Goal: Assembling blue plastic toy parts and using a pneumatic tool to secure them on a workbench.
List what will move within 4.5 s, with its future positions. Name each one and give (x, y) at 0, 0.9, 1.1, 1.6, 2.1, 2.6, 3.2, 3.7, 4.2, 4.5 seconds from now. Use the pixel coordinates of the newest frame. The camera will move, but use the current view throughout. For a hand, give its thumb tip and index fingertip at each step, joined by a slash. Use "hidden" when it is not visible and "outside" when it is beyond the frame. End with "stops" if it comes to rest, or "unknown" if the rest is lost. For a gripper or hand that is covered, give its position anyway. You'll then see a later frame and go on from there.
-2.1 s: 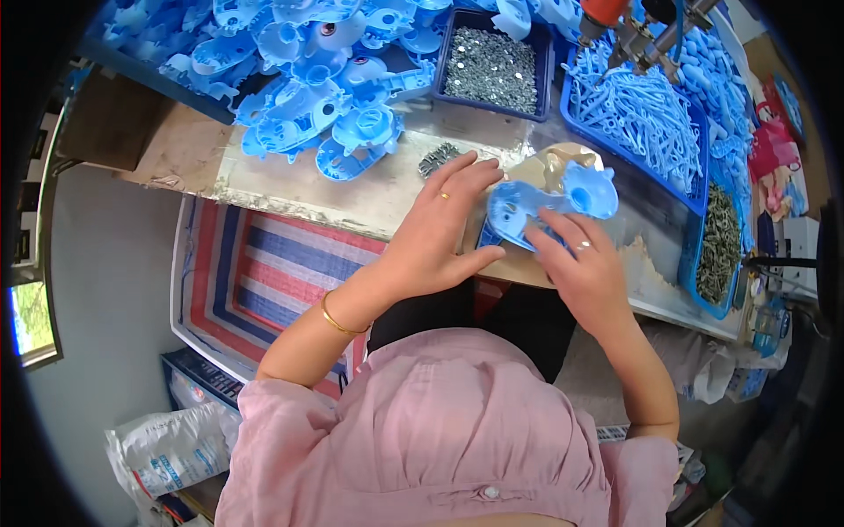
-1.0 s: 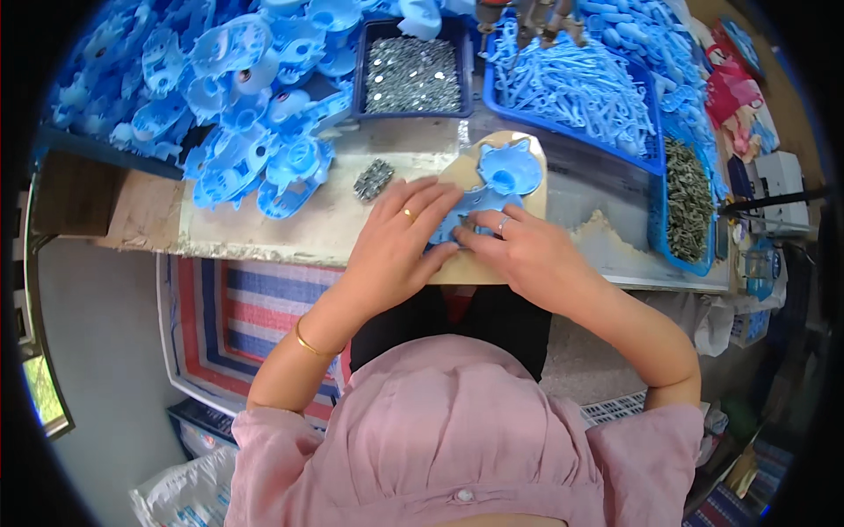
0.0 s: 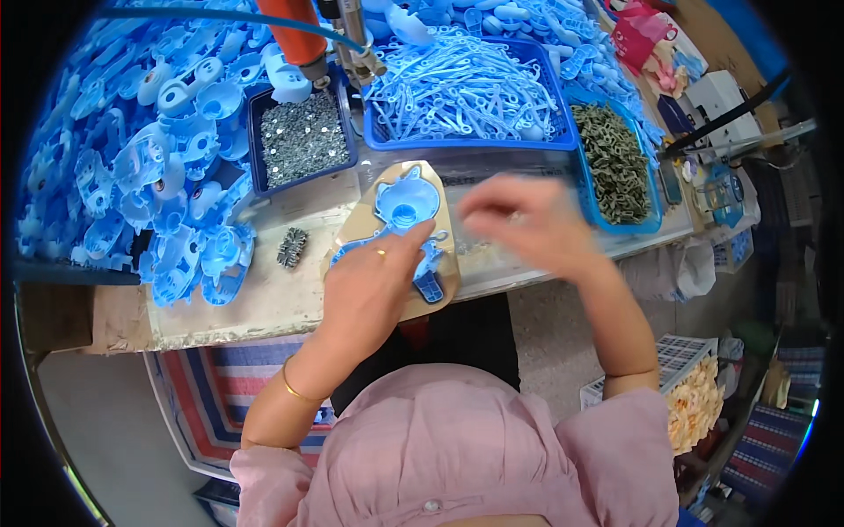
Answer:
orange power screwdriver: (293, 26) (293, 26) (293, 26) (293, 26) (293, 26) (293, 26) (293, 26) (293, 26) (293, 26) outside
thin blue plastic lever: hidden (414, 251) (416, 261) (416, 264) (397, 259) (386, 260) (390, 260) (392, 262) (384, 260) (384, 260)
small metal spring: hidden (489, 220) (445, 247) (435, 261) (406, 249) (419, 247) (415, 254) stops
left hand: (415, 259)/(426, 218) (421, 250)/(416, 244) (427, 256)/(415, 251) (426, 264)/(409, 253) (402, 264)/(398, 248) (376, 274)/(364, 238) (373, 269)/(369, 259) (373, 266)/(369, 262) (352, 217)/(338, 224) (323, 156)/(311, 147)
right hand: (485, 208)/(481, 195) (499, 206)/(499, 201) (449, 229)/(451, 237) (438, 243)/(452, 250) (417, 256)/(413, 233) (426, 252)/(424, 233) (427, 259)/(419, 244) (426, 245)/(419, 233) (287, 113)/(291, 31) (291, 31)/outside

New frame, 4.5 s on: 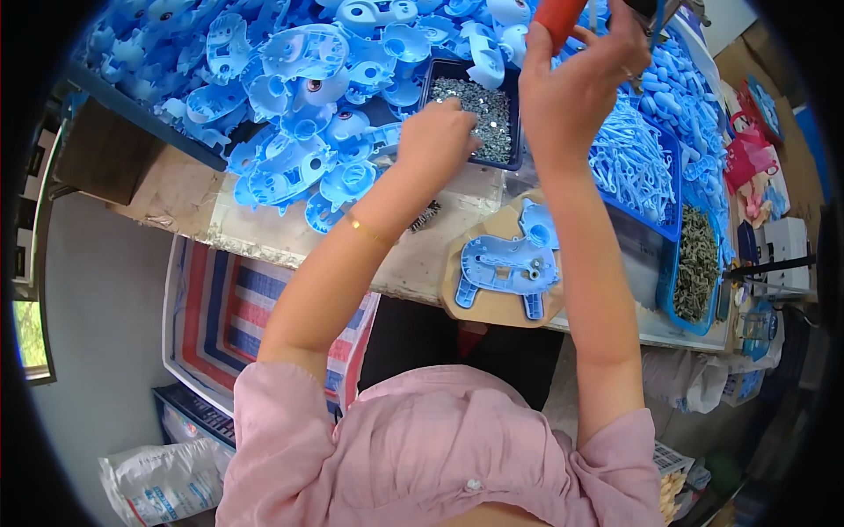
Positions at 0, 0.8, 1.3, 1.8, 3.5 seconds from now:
orange power screwdriver: (561, 16) (627, 79) (629, 118) (607, 137) (540, 10)
black and silver pneumatic tool: (653, 16) hidden hidden hidden (630, 81)
small silver screw: hidden hidden (525, 230) (495, 260) hidden
left hand: (474, 147)/(465, 134) (509, 197)/(500, 188) (524, 249)/(514, 233) (506, 280)/(509, 232) (504, 287)/(510, 248)
right hand: (540, 36)/outside (568, 118)/(577, 53) (550, 156)/(557, 100) (522, 189)/(526, 129) unknown

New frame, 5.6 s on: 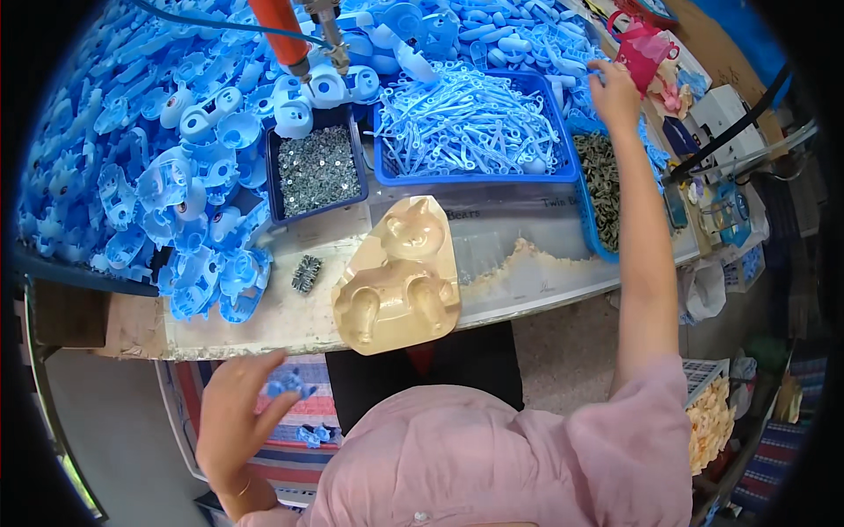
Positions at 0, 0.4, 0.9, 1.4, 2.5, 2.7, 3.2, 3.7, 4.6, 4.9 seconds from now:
blue toy body half shell: (286, 385) (311, 437) stops
blue toy body half shell: hidden hidden hidden hidden (233, 260) (239, 260) (216, 233) (408, 297) (394, 272) (400, 280)
blue toy leg piece: hidden (472, 249) (402, 299) (369, 314) (365, 316) (365, 316) (365, 316) (365, 316) hidden hidden
blue toy leg piece: hidden hidden (547, 58) (566, 120) (424, 304) (426, 305) (430, 316) stops
left hand: (288, 401)/(273, 360) (457, 280)/(465, 214) (410, 315)/(414, 278) (372, 339)/(384, 309) (236, 293)/(230, 285) (239, 309)/(237, 301) (201, 302)/(193, 286) (314, 319)/(287, 271) (379, 323)/(362, 267) (380, 318)/(370, 266)
right hand: (587, 78)/(587, 65) (479, 254)/(471, 238) (546, 78)/(556, 76) (583, 109)/(574, 104) (440, 312)/(440, 307) (441, 315)/(442, 308) (423, 298)/(424, 295) (434, 332)/(413, 297) (406, 315)/(383, 301) (474, 160)/(478, 149)

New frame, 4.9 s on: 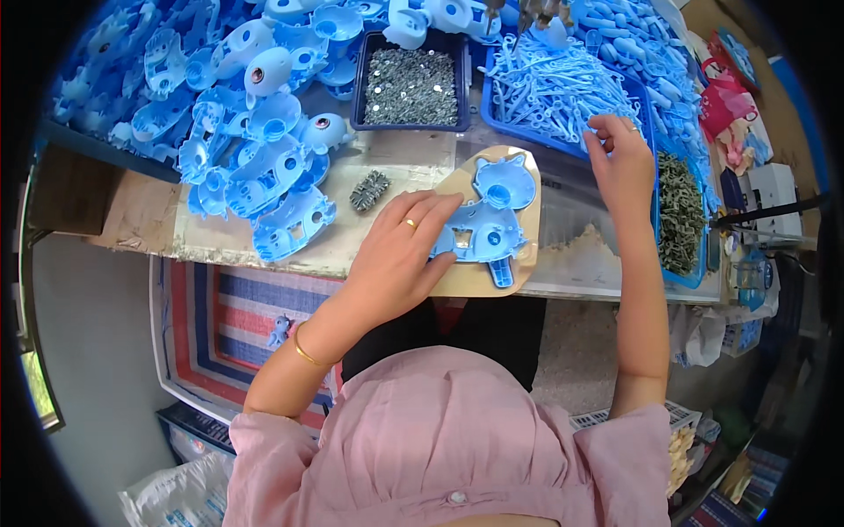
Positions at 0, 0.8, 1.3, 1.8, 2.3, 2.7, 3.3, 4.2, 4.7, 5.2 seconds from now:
thin blue plastic lever: hidden (512, 255) (493, 238) (487, 235) (504, 250) (501, 247) (486, 233) (465, 232) stops
small metal spring: hidden hidden hidden hidden (539, 244) (526, 250) (517, 232) (496, 236) stops
left hand: (446, 258)/(459, 199) (501, 268)/(526, 209) (488, 253)/(499, 243) (485, 250)/(493, 242) (516, 254)/(497, 254) (510, 254)/(491, 244) (487, 256)/(483, 221) (447, 239)/(444, 221) (452, 235)/(444, 227) (410, 107)/(398, 103)
right hand: (578, 136)/(584, 127) (530, 264)/(516, 244) (681, 200)/(691, 190) (701, 199)/(701, 191) (542, 235)/(538, 236) (529, 237)/(530, 244) (515, 243)/(518, 221) (497, 239)/(493, 225) (491, 202)/(487, 176) outside

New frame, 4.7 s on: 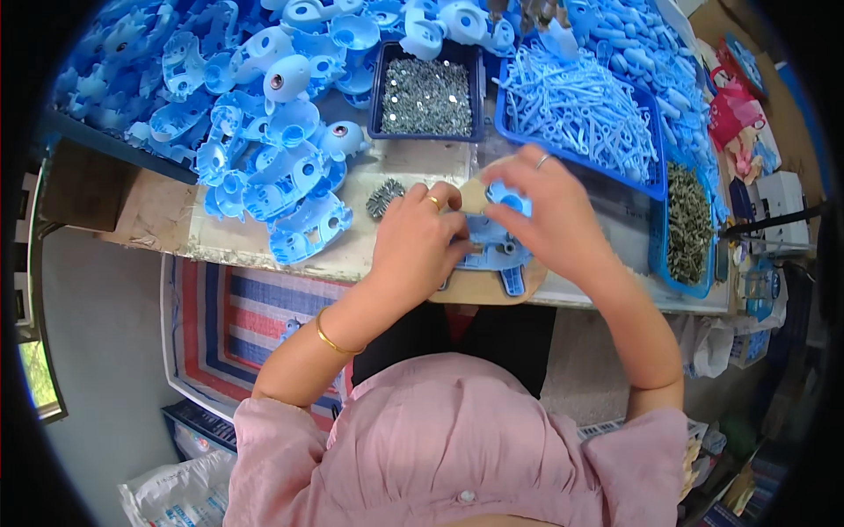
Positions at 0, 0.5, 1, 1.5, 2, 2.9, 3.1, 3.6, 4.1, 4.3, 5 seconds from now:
blue toy body half shell: (491, 237) (491, 237) (491, 237) (491, 237) (485, 237) (473, 243) (480, 235) (491, 229) (501, 230) (509, 230) (501, 227)
orange power screwdriver: hidden outside (556, 13) (574, 59) (566, 89) (522, 110) (527, 92) (490, 36) stops
black and silver pneumatic tool: (538, 13) (538, 13) (538, 13) (538, 13) (538, 13) (538, 13) (538, 13) (538, 13) (644, 98) (646, 140) (653, 82)
small silver screw: hidden hidden hidden (489, 201) (461, 231) hidden hidden hidden hidden hidden hidden
left hand: (465, 241)/(458, 234) (425, 114)/(413, 110) (438, 121)/(430, 113) (484, 214)/(479, 203) (480, 247)/(468, 191) (469, 262)/(459, 201) (472, 262)/(459, 196) (470, 253)/(459, 197) (494, 274)/(494, 236) (499, 274)/(498, 239) (500, 275)/(497, 258)
right hand: (504, 210)/(499, 184) outside (478, 37)/outside (480, 106)/(487, 47) (461, 145)/(464, 94) (433, 167)/(443, 148) (438, 149)/(445, 116) unknown

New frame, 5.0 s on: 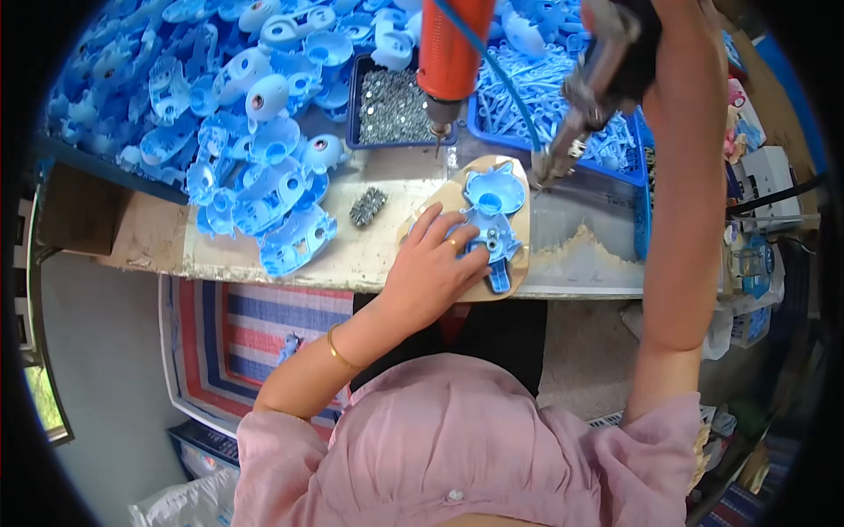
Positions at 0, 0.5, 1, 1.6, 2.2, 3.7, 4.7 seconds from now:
blue toy body half shell: (485, 227) (268, 344) hidden hidden hidden (263, 371) (263, 371)
blue toy body half shell: hidden (270, 151) (270, 151) (270, 151) (270, 151) (270, 151) (269, 178)
black and silver pneumatic tool: (609, 69) outside stops
blue toy leg piece: (500, 277) (277, 377) hidden hidden hidden hidden hidden
blue toy leg piece: hidden hidden hidden (643, 68) (539, 214) (440, 254) (429, 259)
left hand: (487, 273)/(482, 257) (263, 380)/(253, 351) (379, 317)/(382, 279) (479, 308)/(498, 284) (515, 258)/(545, 226) (385, 296)/(385, 285) (243, 216)/(236, 213)
right hand: outside (585, 24)/(580, 16) (599, 44)/(588, 25) (651, 55)/(644, 57) (669, 121)/(675, 120) (442, 290)/(431, 258) (480, 257)/(478, 251)

